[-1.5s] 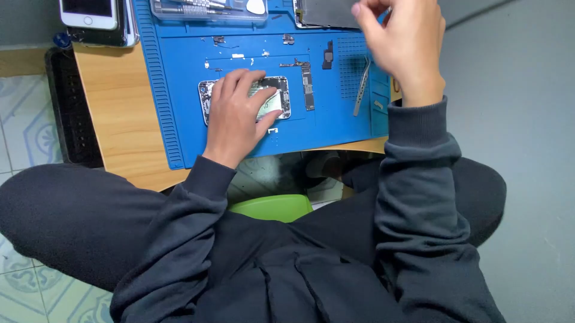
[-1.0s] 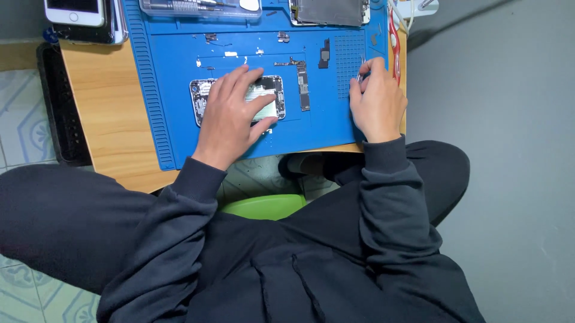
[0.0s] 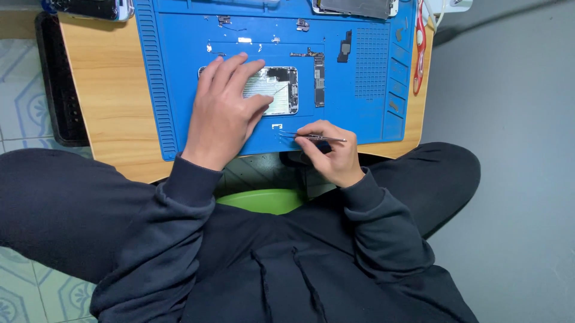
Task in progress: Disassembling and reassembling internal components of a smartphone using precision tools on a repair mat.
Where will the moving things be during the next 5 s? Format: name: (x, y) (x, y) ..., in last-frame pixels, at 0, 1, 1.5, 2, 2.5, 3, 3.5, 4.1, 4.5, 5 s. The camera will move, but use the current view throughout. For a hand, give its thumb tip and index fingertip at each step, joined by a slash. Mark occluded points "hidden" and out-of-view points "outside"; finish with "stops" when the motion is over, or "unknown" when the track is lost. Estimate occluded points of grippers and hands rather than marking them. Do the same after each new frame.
curved metal tweezers: (314, 137) (310, 143) (308, 145) (334, 121) (347, 121) (410, 109) (410, 105) (381, 97) stops
left hand: (264, 105)/(266, 101) (263, 106)/(263, 104) (263, 108)/(264, 105) (289, 118)/(289, 119) (298, 118)/(297, 120) (290, 105)/(293, 106) (290, 109)/(294, 109) stops
right hand: (299, 141)/(299, 132) (295, 146)/(295, 143) (294, 148)/(294, 144) (313, 123)/(312, 122) (330, 119)/(328, 120) (382, 97)/(392, 92) (387, 91)/(392, 88) (365, 91)/(365, 87) stops

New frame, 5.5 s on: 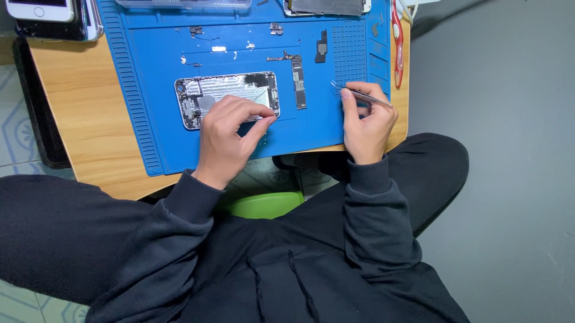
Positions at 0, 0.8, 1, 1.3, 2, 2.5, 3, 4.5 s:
curved metal tweezers: (363, 96) (325, 144) (323, 146) (322, 146) (321, 145) (319, 143) (318, 133) (310, 79)
left hand: (271, 115)/(273, 113) (278, 121)/(280, 121) (277, 121)/(280, 119) (278, 120)/(280, 118) (278, 118)/(280, 117) (276, 117)/(279, 115) (275, 114)/(275, 109) (286, 107)/(273, 77)
right hand: (345, 91)/(346, 87) (298, 132)/(300, 135) (299, 131)/(298, 137) (298, 130)/(298, 136) (298, 129)/(296, 135) (297, 127)/(295, 132) (292, 122)/(291, 120) (293, 74)/(288, 70)

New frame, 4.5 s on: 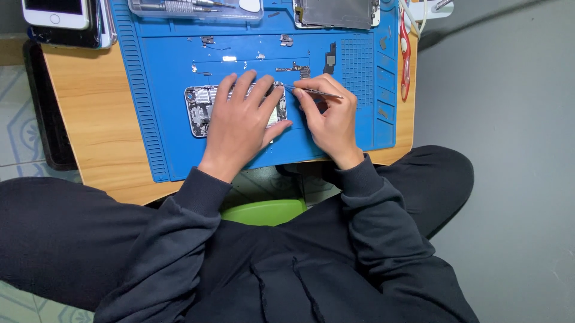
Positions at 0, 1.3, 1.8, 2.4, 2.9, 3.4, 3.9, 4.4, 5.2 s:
curved metal tweezers: (314, 92) (313, 93) (314, 94) (390, 78) (369, 92) (383, 87) (314, 93) (307, 96) (306, 97)
right hand: (298, 88)/(293, 84) (297, 89)/(292, 85) (298, 89)/(293, 86) (376, 85)/(387, 59) (361, 94)/(362, 77) (370, 82)/(377, 70) (299, 91)/(302, 87) (292, 91)/(294, 91) (293, 92)/(294, 91)

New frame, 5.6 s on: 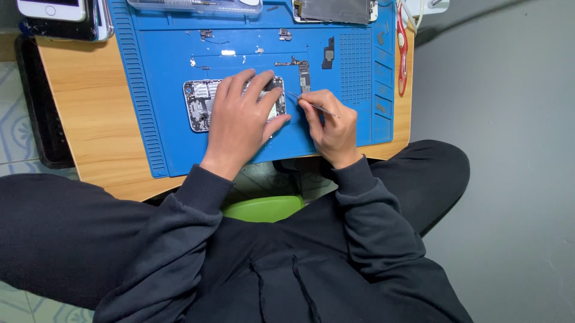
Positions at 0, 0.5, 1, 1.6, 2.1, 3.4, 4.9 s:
curved metal tweezers: (314, 105) (308, 110) (309, 112) (310, 111) (310, 111) (358, 69) (380, 83)
right hand: (301, 100)/(301, 99) (296, 105)/(295, 102) (296, 103)/(293, 102) (296, 104)/(294, 103) (296, 104)/(294, 103) (359, 70)/(354, 69) (306, 88)/(306, 80)

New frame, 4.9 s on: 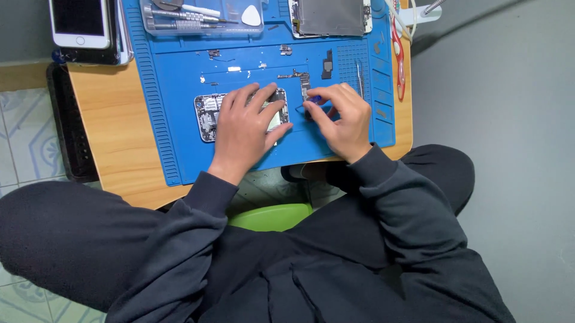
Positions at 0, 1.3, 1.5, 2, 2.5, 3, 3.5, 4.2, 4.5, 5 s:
left hand: (288, 122)/(281, 103) (291, 122)/(284, 104) (291, 122)/(284, 104) (291, 123)/(284, 104) (291, 123)/(284, 105) (290, 123)/(284, 105) (291, 115)/(290, 107) (290, 116)/(292, 113) stops
right hand: (306, 100)/(306, 93) (300, 102)/(308, 95) (300, 102)/(308, 95) (300, 102)/(308, 95) (300, 102)/(307, 95) (299, 103)/(306, 95) (320, 98)/(330, 87) (320, 104)/(330, 92) stops

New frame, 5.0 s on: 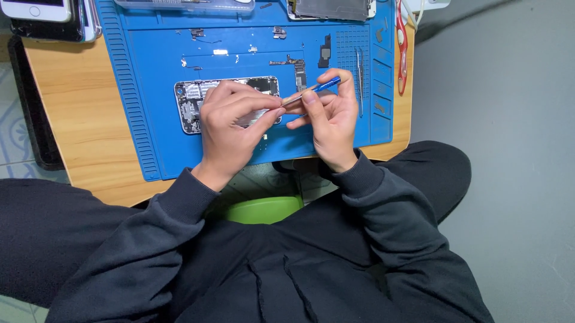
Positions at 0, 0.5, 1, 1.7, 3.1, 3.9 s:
blue precision screwdriver: (311, 91) (312, 92) (312, 92) (311, 92) (289, 88) (290, 85)
left hand: (279, 104)/(280, 106) (278, 105)/(281, 105) (278, 104)/(281, 104) (279, 106)/(279, 103) (278, 117)/(268, 97) (277, 117)/(268, 97)
right hand: (310, 93)/(323, 80) (311, 93)/(325, 81) (310, 93)/(324, 81) (311, 94)/(324, 82) (284, 89)/(288, 81) (281, 85)/(283, 72)

